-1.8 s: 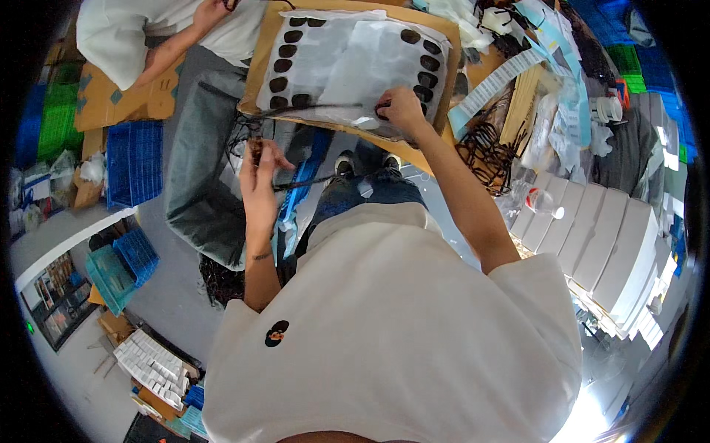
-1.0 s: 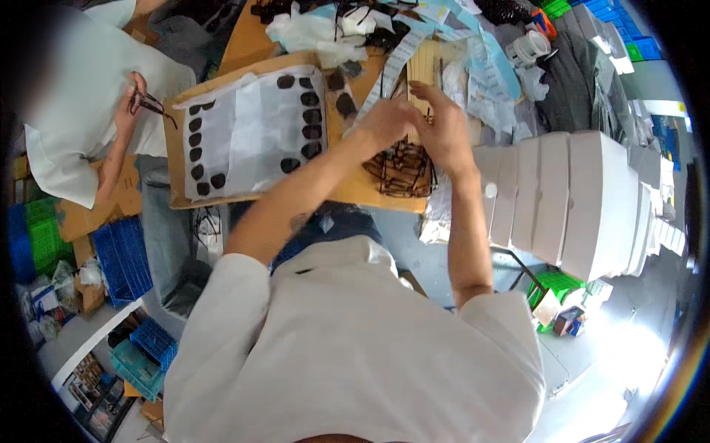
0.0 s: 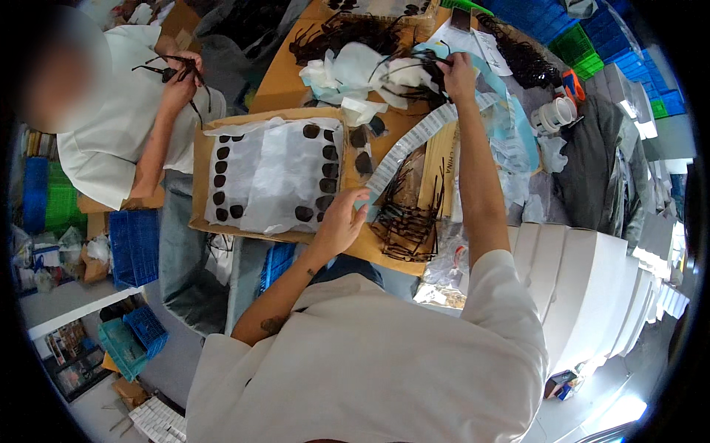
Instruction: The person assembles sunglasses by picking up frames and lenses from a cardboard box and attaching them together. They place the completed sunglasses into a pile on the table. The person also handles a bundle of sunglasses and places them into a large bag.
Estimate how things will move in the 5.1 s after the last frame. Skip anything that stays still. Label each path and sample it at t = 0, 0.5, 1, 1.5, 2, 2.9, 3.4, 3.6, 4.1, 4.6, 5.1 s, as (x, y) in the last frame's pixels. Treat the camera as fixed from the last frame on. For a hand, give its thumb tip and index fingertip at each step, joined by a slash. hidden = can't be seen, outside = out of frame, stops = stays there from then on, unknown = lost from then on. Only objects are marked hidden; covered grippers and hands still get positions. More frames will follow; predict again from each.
tortoiseshell sunglasses: (433, 73) (460, 79) (480, 85) (434, 170) (322, 240) (233, 254) (243, 276) (244, 273) (265, 227) (274, 237) (213, 259)
dark sunglass lens: hidden hidden hidden hidden hidden (285, 219) (245, 186) (243, 189) (233, 196) stops
crumpled white tissue paper: (397, 75) (422, 64) (414, 75) stops
left hand: (366, 208)/(367, 192) (392, 237)/(396, 219) (392, 229)/(394, 213) (399, 184)/(404, 157) (330, 228)/(358, 228) (242, 260)/(245, 251) (239, 285)/(242, 272) (233, 276)/(243, 273) (227, 244)/(243, 213) (276, 243)/(275, 232) (198, 259)/(216, 255)
right hand: (438, 61)/(447, 61) (450, 60)/(458, 56) (505, 62)/(500, 63) (459, 138)/(465, 119) (325, 261)/(316, 243) (289, 225)/(291, 215) (244, 184)/(251, 177) (247, 182)/(254, 178) (279, 234)/(276, 225) (274, 244)/(270, 236) (315, 143)/(319, 142)

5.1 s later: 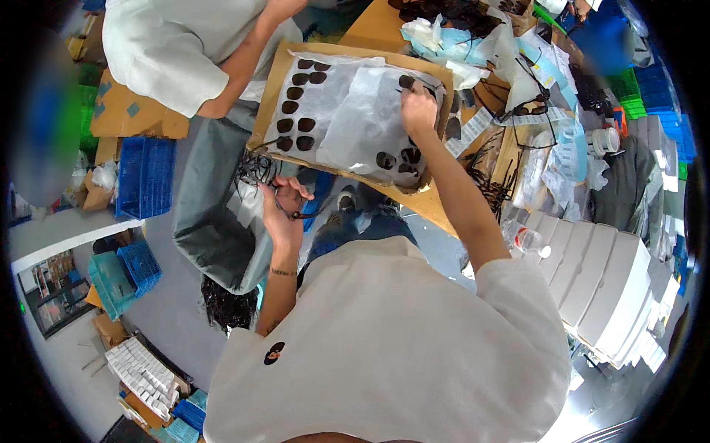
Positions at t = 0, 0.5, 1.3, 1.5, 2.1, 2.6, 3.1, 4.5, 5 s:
tortoiseshell sunglasses: (280, 188) (375, 175) hidden hidden hidden hidden hidden hidden hidden
tortoiseshell sunglasses: (530, 109) (530, 109) (530, 109) (530, 109) (594, 124) (409, 176) (399, 175) (301, 183) (396, 168)
dark sunglass lens: (417, 87) (404, 99) stops
left hand: (259, 185)/(285, 185) (372, 201)/(360, 188) (603, 426)/(638, 378) unknown
right hand: (405, 97)/(408, 96) (428, 140)/(435, 99) (526, 137)/(525, 128) (529, 138)/(530, 135) (595, 136)/(594, 133) (424, 217)/(407, 190) (392, 193)/(388, 184) (402, 124)/(410, 119) (400, 187)/(391, 174)

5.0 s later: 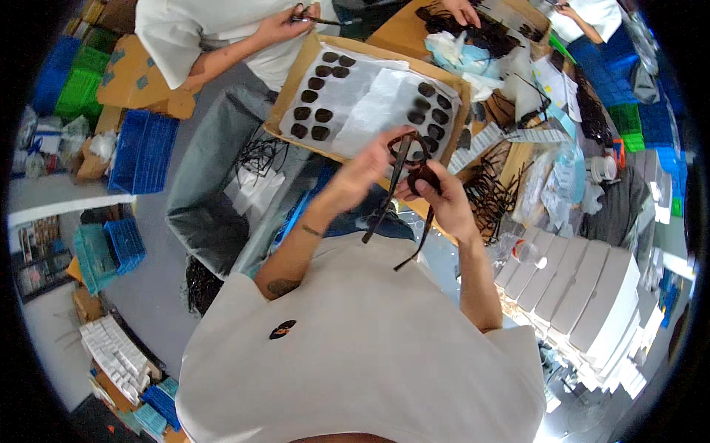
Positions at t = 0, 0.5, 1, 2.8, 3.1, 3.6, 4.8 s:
tortoiseshell sunglasses: (415, 164) (351, 158) (277, 190) hidden hidden hidden hidden
tortoiseshell sunglasses: hidden hidden hidden (560, 118) (570, 129) (569, 144) (454, 154)
dark sunglass lens: hidden hidden (348, 100) (328, 99) stops
left hand: (381, 149)/(417, 148) (346, 156)/(364, 151) (267, 185)/(278, 185) (456, 205)/(458, 199) (484, 202)/(487, 197) (474, 227)/(477, 224) (464, 148)/(469, 144)
right hand: (416, 183)/(409, 170) (361, 177)/(362, 160) (344, 104)/(351, 97) (551, 113)/(565, 113) (569, 116)/(581, 123) (585, 129)/(583, 125) (518, 197)/(502, 179)

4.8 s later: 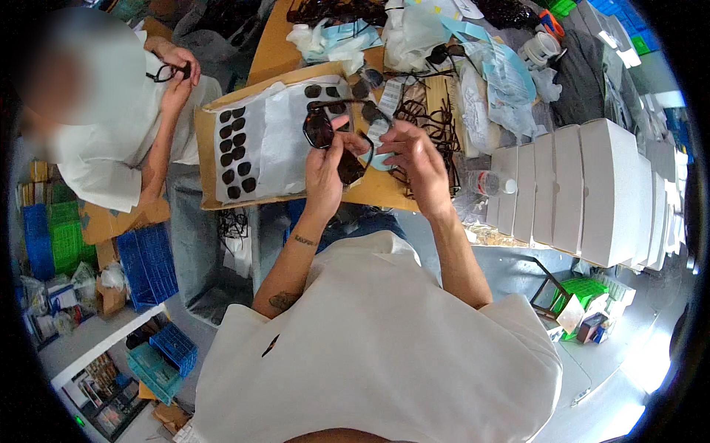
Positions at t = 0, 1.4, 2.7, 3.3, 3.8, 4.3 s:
tortoiseshell sunglasses: (335, 144) (260, 220) (277, 245) (262, 238) (290, 221) (317, 195)
dark sunglass lens: hidden (323, 189) (270, 166) (275, 176) (263, 180) (263, 180)
left hand: (337, 133)/(347, 123) (264, 220)/(270, 212) (278, 245)/(287, 242) (260, 238)/(274, 234) (286, 216)/(285, 221) (314, 197)/(317, 187)
right hand: (417, 145)/(397, 135) (323, 197)/(321, 181) (277, 163)/(276, 158) (279, 173)/(284, 167) (305, 220)/(290, 210) (318, 199)/(311, 190)

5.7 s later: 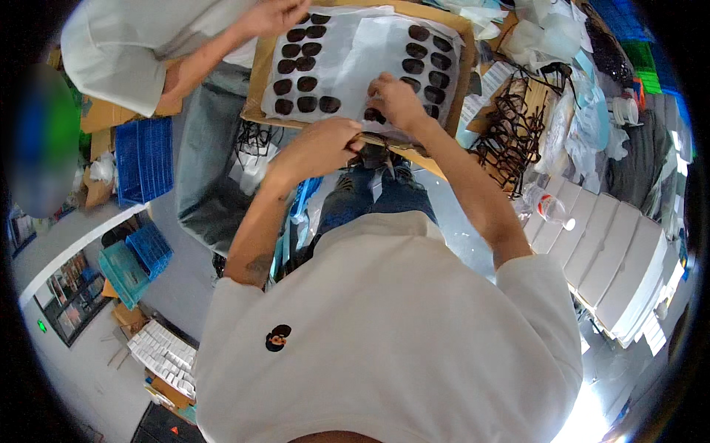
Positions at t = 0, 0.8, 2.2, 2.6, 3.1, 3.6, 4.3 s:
tortoiseshell sunglasses: (361, 142) (534, 100) hidden hidden hidden hidden hidden
tortoiseshell sunglasses: (555, 73) (555, 73) (471, 137) (431, 142) (387, 116) (325, 160) (324, 172)
dark sunglass lens: hidden hidden hidden hidden hidden (444, 119) (379, 91)
left hand: (358, 148)/(358, 140) (525, 100)/(531, 93) (478, 146)/(482, 138) (442, 155)/(444, 147) (387, 124)/(403, 114) (318, 161)/(332, 165) (318, 174)/(333, 178)
right hand: (377, 99)/(378, 92) (543, 116)/(545, 98) (472, 153)/(468, 143) (436, 163)/(432, 149) (419, 147)/(412, 121) (436, 129)/(441, 113) (386, 91)/(389, 86)

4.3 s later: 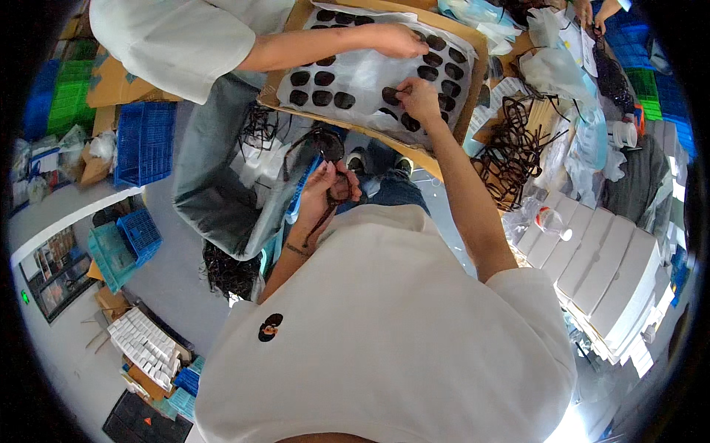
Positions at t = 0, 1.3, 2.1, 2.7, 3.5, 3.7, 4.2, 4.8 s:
tortoiseshell sunglasses: (334, 164) (376, 140) (299, 164) (559, 146) hidden hidden hidden hidden
tortoiseshell sunglasses: hidden hidden hidden hidden hidden (517, 65) (605, 104) (430, 131)
crumpled white tissue paper: (548, 71) (548, 71) (548, 71) (548, 71) (532, 60) (528, 56) (582, 71) (546, 60)
left hand: (328, 164)/(342, 170) (343, 117)/(362, 116) (304, 161)/(313, 154) (512, 189)/(538, 146) (470, 187)/(472, 172) (477, 187)/(480, 172) (489, 126)/(490, 116) (437, 132)/(452, 130)
right hand: (399, 95)/(401, 91) (394, 156)/(388, 133) (350, 73)/(358, 71) (532, 141)/(535, 134) (514, 71)/(515, 67) (514, 70)/(517, 68) (604, 99)/(602, 92) (454, 166)/(453, 150)

